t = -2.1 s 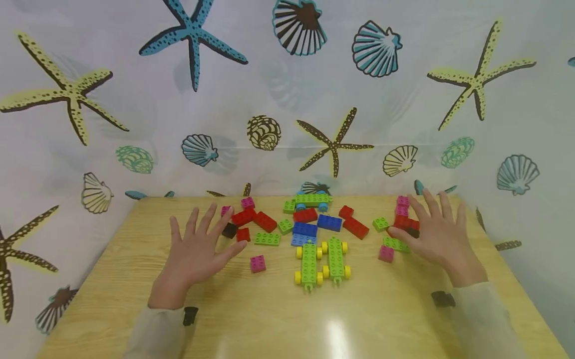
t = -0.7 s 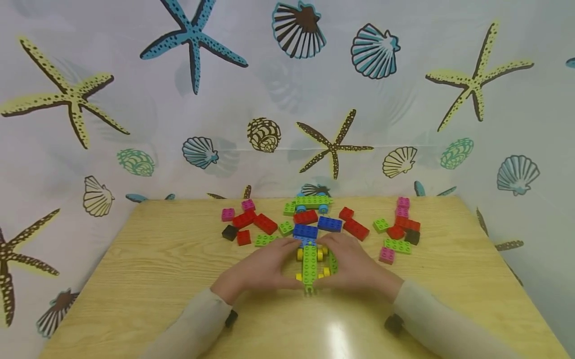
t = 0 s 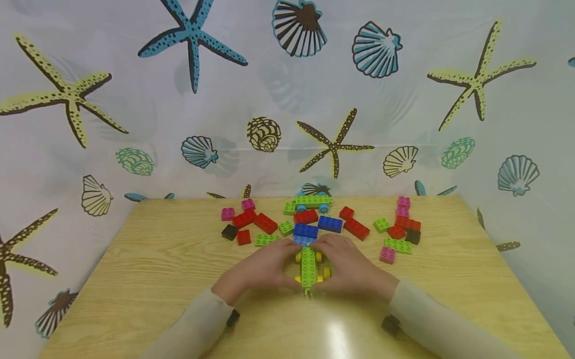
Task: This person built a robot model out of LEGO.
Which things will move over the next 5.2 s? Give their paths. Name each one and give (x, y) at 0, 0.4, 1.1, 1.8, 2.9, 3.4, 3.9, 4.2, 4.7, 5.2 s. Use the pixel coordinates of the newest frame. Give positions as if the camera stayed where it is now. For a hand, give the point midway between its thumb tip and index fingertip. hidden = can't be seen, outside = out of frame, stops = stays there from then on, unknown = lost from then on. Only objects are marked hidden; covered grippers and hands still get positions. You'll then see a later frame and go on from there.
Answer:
green LEGO car base with yellow wheels: (308, 269) (307, 278) (317, 307) (321, 294) (316, 288) stops
green LEGO car base with yellow wheels: (335, 260) (335, 260) (335, 260) (336, 249) stops
left hand: (288, 257) (288, 266) (297, 294) (299, 280) (294, 277) stops
right hand: (293, 256) (291, 263) (299, 291) (304, 278) (299, 275) (301, 273) (324, 254) (348, 242) (358, 241) (359, 243)

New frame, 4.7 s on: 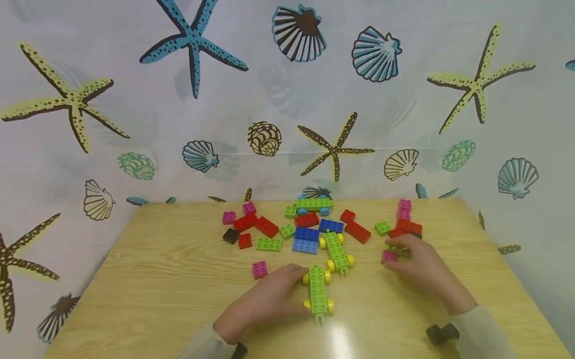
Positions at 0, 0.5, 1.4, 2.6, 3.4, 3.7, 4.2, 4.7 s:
pink square LEGO brick: (389, 258) (389, 258) (389, 258) (377, 256) (325, 273) (318, 277) stops
right hand: (359, 244) (360, 246) (360, 251) (349, 248) (304, 264) (298, 269) stops

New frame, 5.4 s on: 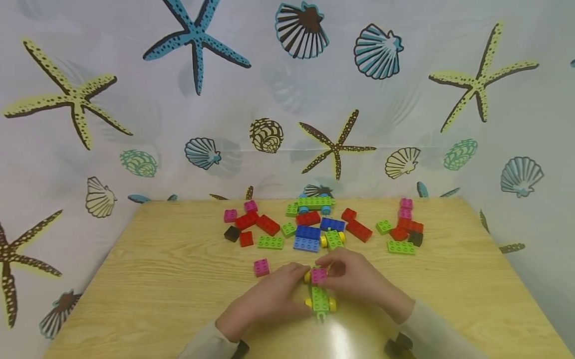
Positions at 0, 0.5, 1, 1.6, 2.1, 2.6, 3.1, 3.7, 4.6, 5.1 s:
green rectangular LEGO plate: (402, 247) (402, 247) (402, 247) (402, 247) (402, 247) (402, 247) (400, 247) (399, 246) (390, 250) (388, 250)
right hand: (300, 264) (298, 264) (297, 265) (296, 264) (296, 265) (322, 249) (353, 242) (373, 235) (369, 237) (365, 240)

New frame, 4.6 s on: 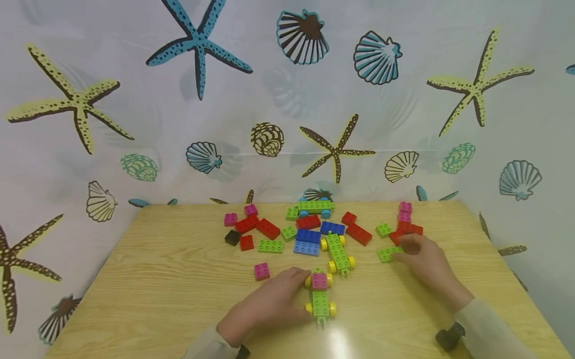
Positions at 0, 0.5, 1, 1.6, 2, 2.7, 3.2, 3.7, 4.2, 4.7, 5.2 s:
green rectangular LEGO plate: (391, 253) (388, 253) (386, 255) (385, 244) (368, 238) (337, 261) (325, 274) (321, 279) stops
right hand: (369, 241) (365, 244) (359, 247) (357, 236) (341, 232) (311, 252) (301, 262) (298, 267) stops

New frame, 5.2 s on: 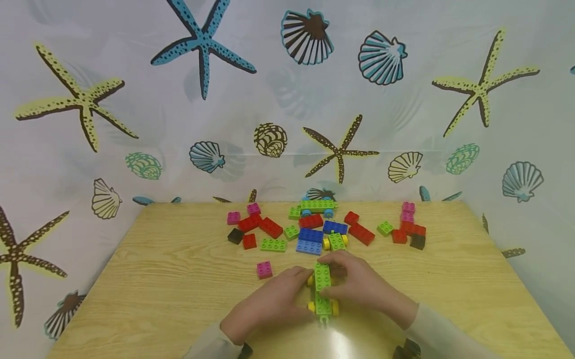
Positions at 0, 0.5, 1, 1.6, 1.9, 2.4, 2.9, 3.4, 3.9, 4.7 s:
left hand: (299, 281) (299, 281) (299, 281) (300, 281) (299, 281) (299, 281) (299, 281) (299, 282) (299, 280) (301, 267)
right hand: (300, 265) (300, 267) (300, 265) (300, 265) (299, 265) (308, 257) (339, 236) (362, 224) (368, 224) (371, 227)

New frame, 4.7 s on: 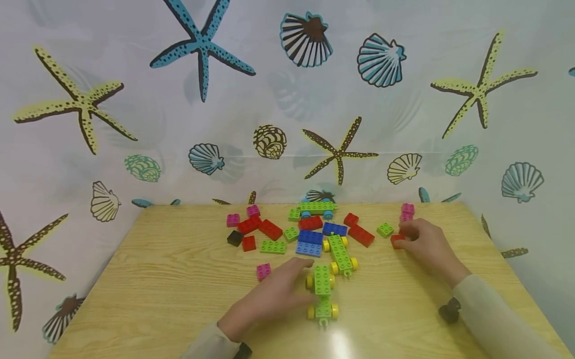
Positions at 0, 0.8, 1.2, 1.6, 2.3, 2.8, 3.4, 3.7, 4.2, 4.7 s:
red square LEGO brick: (398, 241) (399, 242) (389, 241) (367, 246) (334, 259) (321, 268) stops
right hand: (370, 229) (369, 235) (360, 235) (341, 239) (310, 251) (301, 260) stops

